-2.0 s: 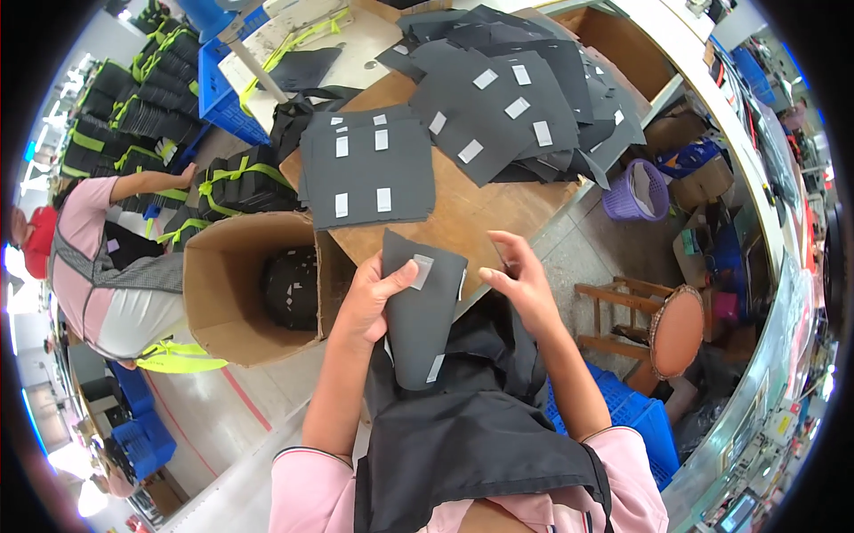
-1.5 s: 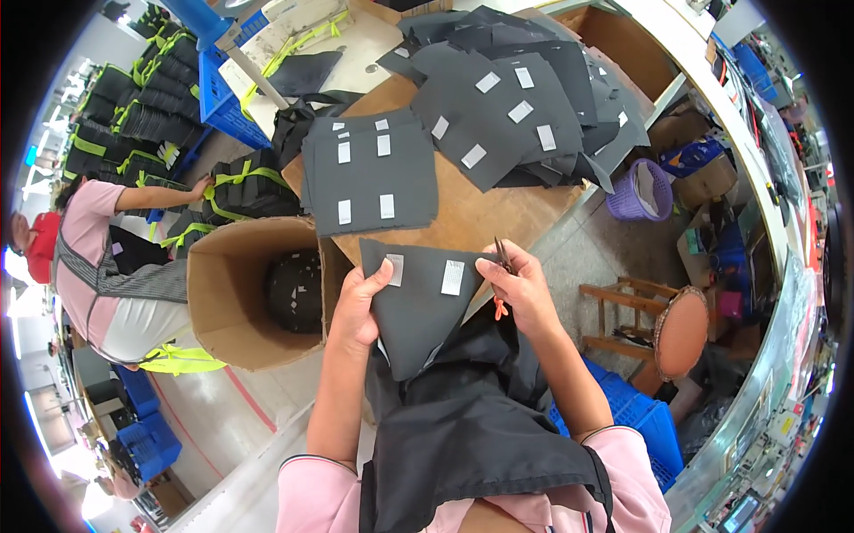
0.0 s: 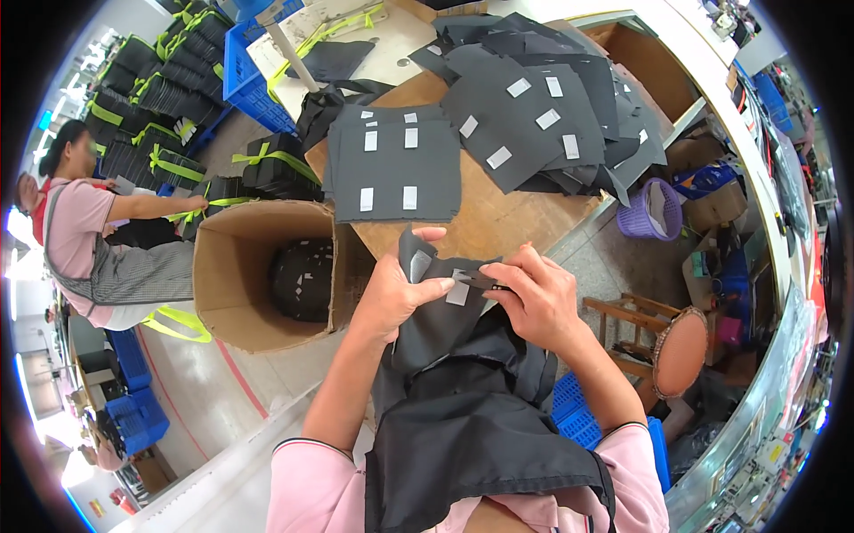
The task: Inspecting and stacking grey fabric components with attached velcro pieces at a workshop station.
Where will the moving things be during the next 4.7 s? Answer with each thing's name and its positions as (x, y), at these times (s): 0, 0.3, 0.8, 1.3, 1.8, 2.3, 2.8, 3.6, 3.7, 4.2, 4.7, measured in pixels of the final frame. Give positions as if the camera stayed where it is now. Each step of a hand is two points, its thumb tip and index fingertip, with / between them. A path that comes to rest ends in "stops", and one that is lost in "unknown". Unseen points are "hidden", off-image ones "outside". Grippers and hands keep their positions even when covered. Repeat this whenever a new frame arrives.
thread snips with orange cord: (478, 280) (476, 280) (477, 281) (504, 276) (545, 177) (543, 218) (570, 203) (501, 281) (509, 299) (499, 305) (523, 272)
grey fabric panel with velcro: (438, 301) (437, 298) (436, 299) (431, 283) (412, 182) (386, 173) stops
grey fabric panel with velcro: (511, 123) (511, 123) (511, 123) (511, 123) (512, 118) (517, 161) (515, 159) (433, 340) (429, 337) (422, 347) (449, 338)
left hand: (452, 284)/(440, 235) (453, 287)/(445, 235) (453, 291)/(445, 240) (436, 255)/(421, 204) (429, 224)/(420, 181) (485, 211)/(492, 207) (493, 175)/(499, 148) (465, 311)/(449, 250) (462, 308)/(445, 253) (465, 310)/(460, 266) (456, 283)/(451, 276)
right hand: (493, 289)/(493, 269) (494, 290)/(490, 272) (494, 292)/(489, 274) (503, 282)/(499, 262) (533, 170)/(533, 177) (533, 209)/(531, 224) (562, 196)/(555, 188) (485, 293)/(498, 276) (488, 304)/(501, 281) (492, 306)/(495, 287) (514, 269)/(502, 253)

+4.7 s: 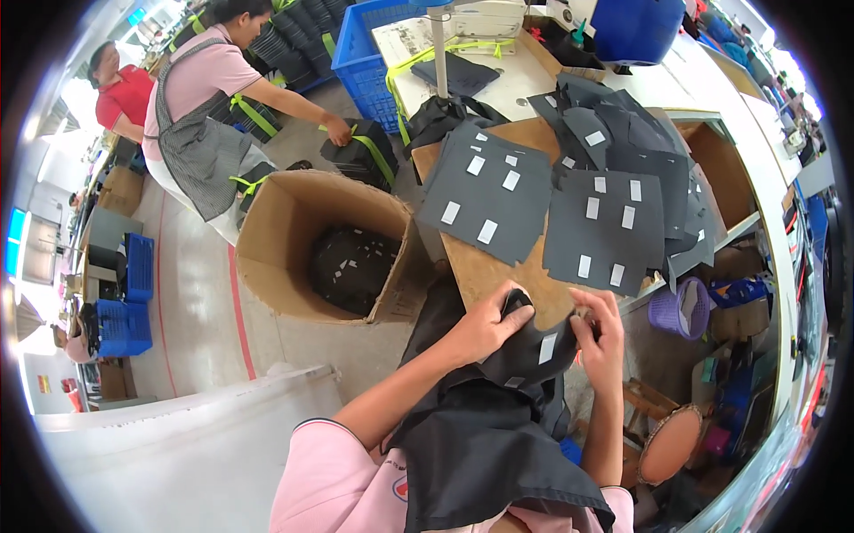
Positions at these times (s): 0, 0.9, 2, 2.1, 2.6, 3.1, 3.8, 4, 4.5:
thread snips with orange cord: (587, 320) (558, 351) (546, 345) (553, 340) (562, 342) (581, 334) (583, 325) (590, 327) (557, 349)
grey fabric panel with velcro: (531, 352) (522, 354) (517, 362) (514, 362) (510, 359) (519, 362) (516, 349) (520, 354) (497, 324)
left hand: (531, 311)/(525, 304) (523, 311)/(521, 316) (524, 316)/(521, 324) (528, 315)/(526, 324) (528, 312)/(526, 317) (537, 330)/(532, 320) (530, 319)/(526, 308) (529, 324)/(532, 313) (489, 285)/(485, 269)
right hand: (580, 315)/(576, 298) (554, 349)/(571, 332) (549, 351)/(555, 338) (550, 349)/(557, 334) (556, 343)/(566, 329) (572, 340)/(583, 324) (564, 330)/(569, 329) (574, 321)/(574, 323) (542, 349)/(546, 346)

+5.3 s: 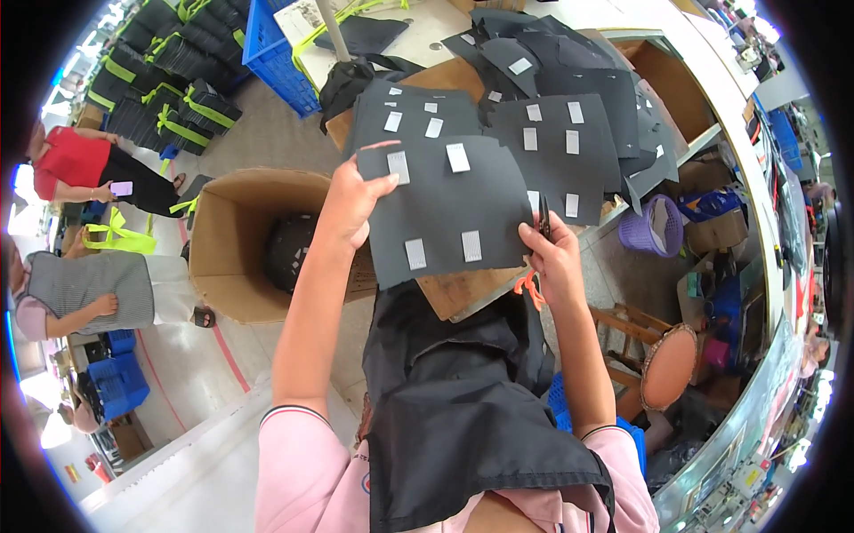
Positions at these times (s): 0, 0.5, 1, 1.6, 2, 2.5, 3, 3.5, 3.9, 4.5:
thread snips with orange cord: (544, 223) (534, 209) (559, 200) (523, 275) (522, 276) (597, 217) (646, 302) (585, 285) (537, 272) (517, 281)
grey fabric panel with velcro: (443, 208) (463, 218) (473, 289) (463, 294) (462, 294) (414, 157) stops
grey fabric panel with velcro: (548, 171) (548, 171) (548, 171) (548, 171) (548, 171) (541, 175) (600, 273) (507, 268) (476, 307) (476, 310)
left hand: (398, 180)/(400, 148) (432, 178)/(392, 102) (493, 268)/(490, 249) (467, 262)/(471, 253) (467, 266)/(471, 257) (401, 152)/(356, 108) (497, 244)/(537, 261) (495, 253)/(499, 243) (496, 290)/(493, 271) (494, 293)/(487, 265)
right hand: (524, 227)/(528, 220) (517, 222)/(520, 214) (540, 204)/(548, 189) (521, 282)/(530, 263) (522, 282)/(530, 267) (587, 216)/(604, 209) (631, 292)/(628, 292) (580, 317)/(580, 324) (516, 274)/(525, 266) (522, 293)/(529, 272)

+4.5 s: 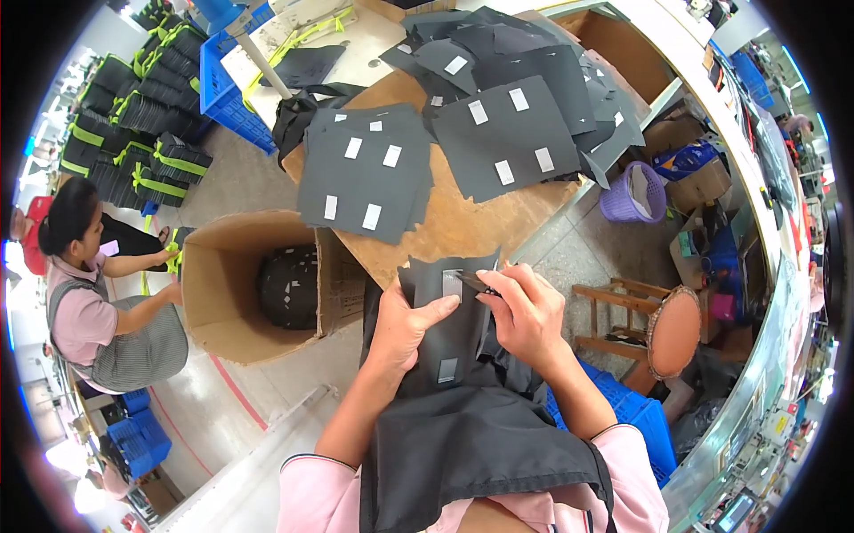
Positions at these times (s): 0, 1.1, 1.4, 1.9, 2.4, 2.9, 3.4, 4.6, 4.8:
thread snips with orange cord: (478, 284) (517, 259) (491, 275) (463, 278) (502, 261) (502, 242) (488, 234) (484, 255) (502, 266)
grey fabric panel with velcro: (444, 320) (448, 315) (410, 289) (414, 294) (406, 277) (392, 248) (455, 293) (427, 294) (432, 289)
left hand: (457, 300)/(447, 274) (467, 275)/(462, 265) (415, 254)/(424, 261) (416, 251)/(434, 267) (376, 238)/(402, 237) (323, 270)/(346, 247) (464, 303)/(454, 271) (423, 268)/(420, 259) (417, 266)/(406, 255)
right hand: (486, 295)/(486, 273) (496, 264)/(504, 263) (480, 278)/(485, 256) (468, 289)/(467, 269) (480, 275)/(491, 246) (479, 254)/(484, 254) (479, 241)/(486, 225) (464, 269)/(474, 266) (484, 273)/(494, 249)

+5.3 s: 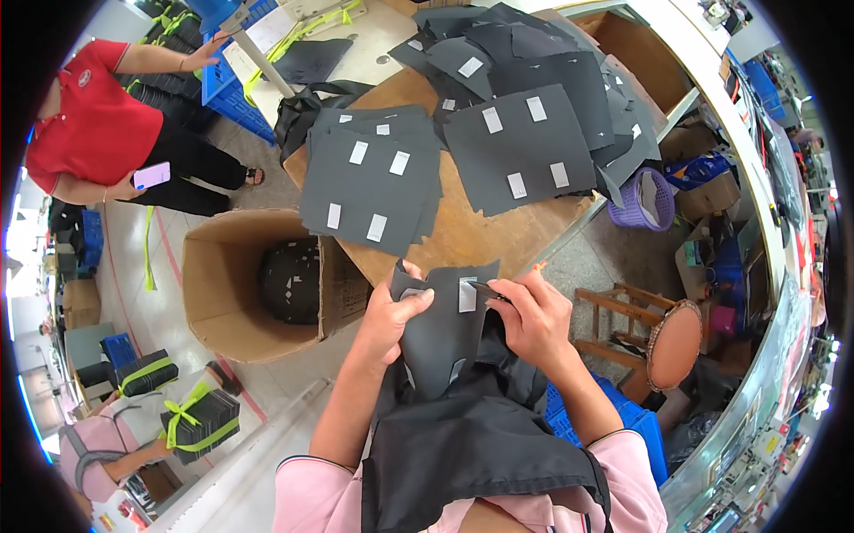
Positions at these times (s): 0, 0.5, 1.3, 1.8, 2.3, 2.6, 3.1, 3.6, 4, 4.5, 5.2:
thread snips with orange cord: (487, 290) (489, 298) (577, 170) (599, 329) (534, 303) (502, 306) (489, 302) (489, 306) (510, 270) (487, 302) (495, 268)
grey fabric panel with velcro: (442, 324) (444, 325) (359, 178) (352, 182) stops
grey fabric panel with velcro: (520, 148) (520, 148) (513, 149) (515, 308) (464, 299) (449, 317) (442, 319) (440, 320) (449, 324) (451, 329) (437, 300)
left hand: (431, 293)/(418, 281) (435, 296)/(420, 281) (388, 218)/(368, 174) (455, 265)/(494, 259) (460, 287)/(447, 275) (450, 293)/(433, 280) (450, 300)/(452, 267) (446, 299)/(459, 270) (455, 310)/(466, 278) (434, 288)/(442, 289) (412, 257)/(418, 251)
right hand: (493, 301)/(497, 287) (491, 305)/(499, 289) (570, 169)/(588, 164) (574, 353)/(571, 345) (518, 296)/(524, 280) (500, 313)/(508, 292) (497, 317)/(500, 297) (494, 311)/(500, 292) (504, 285)/(503, 258) (485, 312)/(492, 293) (475, 271)/(500, 240)

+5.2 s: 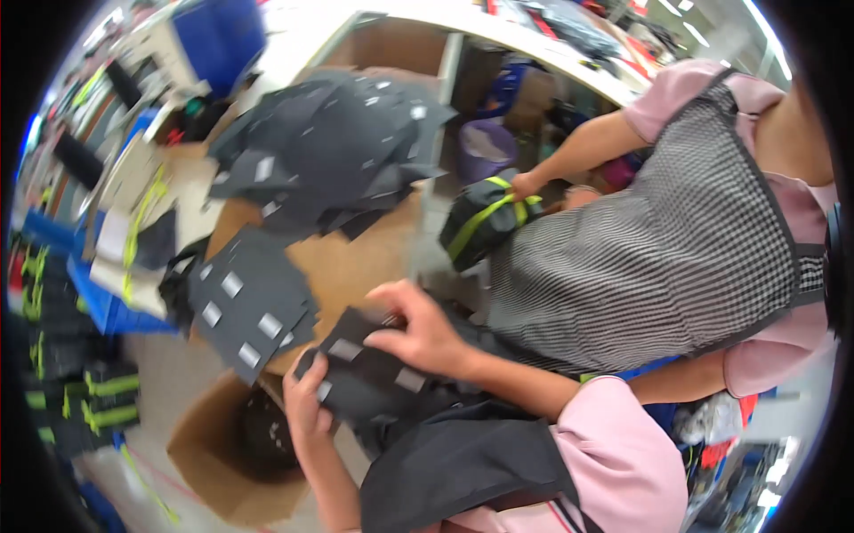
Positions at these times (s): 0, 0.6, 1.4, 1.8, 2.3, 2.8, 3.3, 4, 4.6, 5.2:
thread snips with orange cord: (388, 320) (377, 361) (403, 344) (417, 365) (402, 372) (402, 371) (426, 346) (407, 366) (409, 365) (377, 191)
grey fabric panel with velcro: (367, 370) (364, 393) (377, 379) (384, 410) (390, 409) (391, 408) (397, 402) (395, 400) (391, 395) (270, 307)
left hand: (323, 355)/(326, 345) (319, 373)/(320, 355) (382, 395)/(318, 347) (367, 389)/(360, 375) (383, 383)/(370, 372) (386, 383)/(372, 372) (371, 370)/(357, 357) (379, 370)/(369, 365) (378, 367)/(363, 360) (302, 319)/(264, 296)
right hand: (375, 333)/(376, 297) (378, 364)/(368, 349) (386, 363)/(382, 351) (407, 374)/(402, 349) (411, 375)/(401, 362) (413, 375)/(408, 363) (415, 364)/(422, 350) (420, 370)/(413, 359) (421, 369)/(415, 358) (394, 192)/(376, 165)

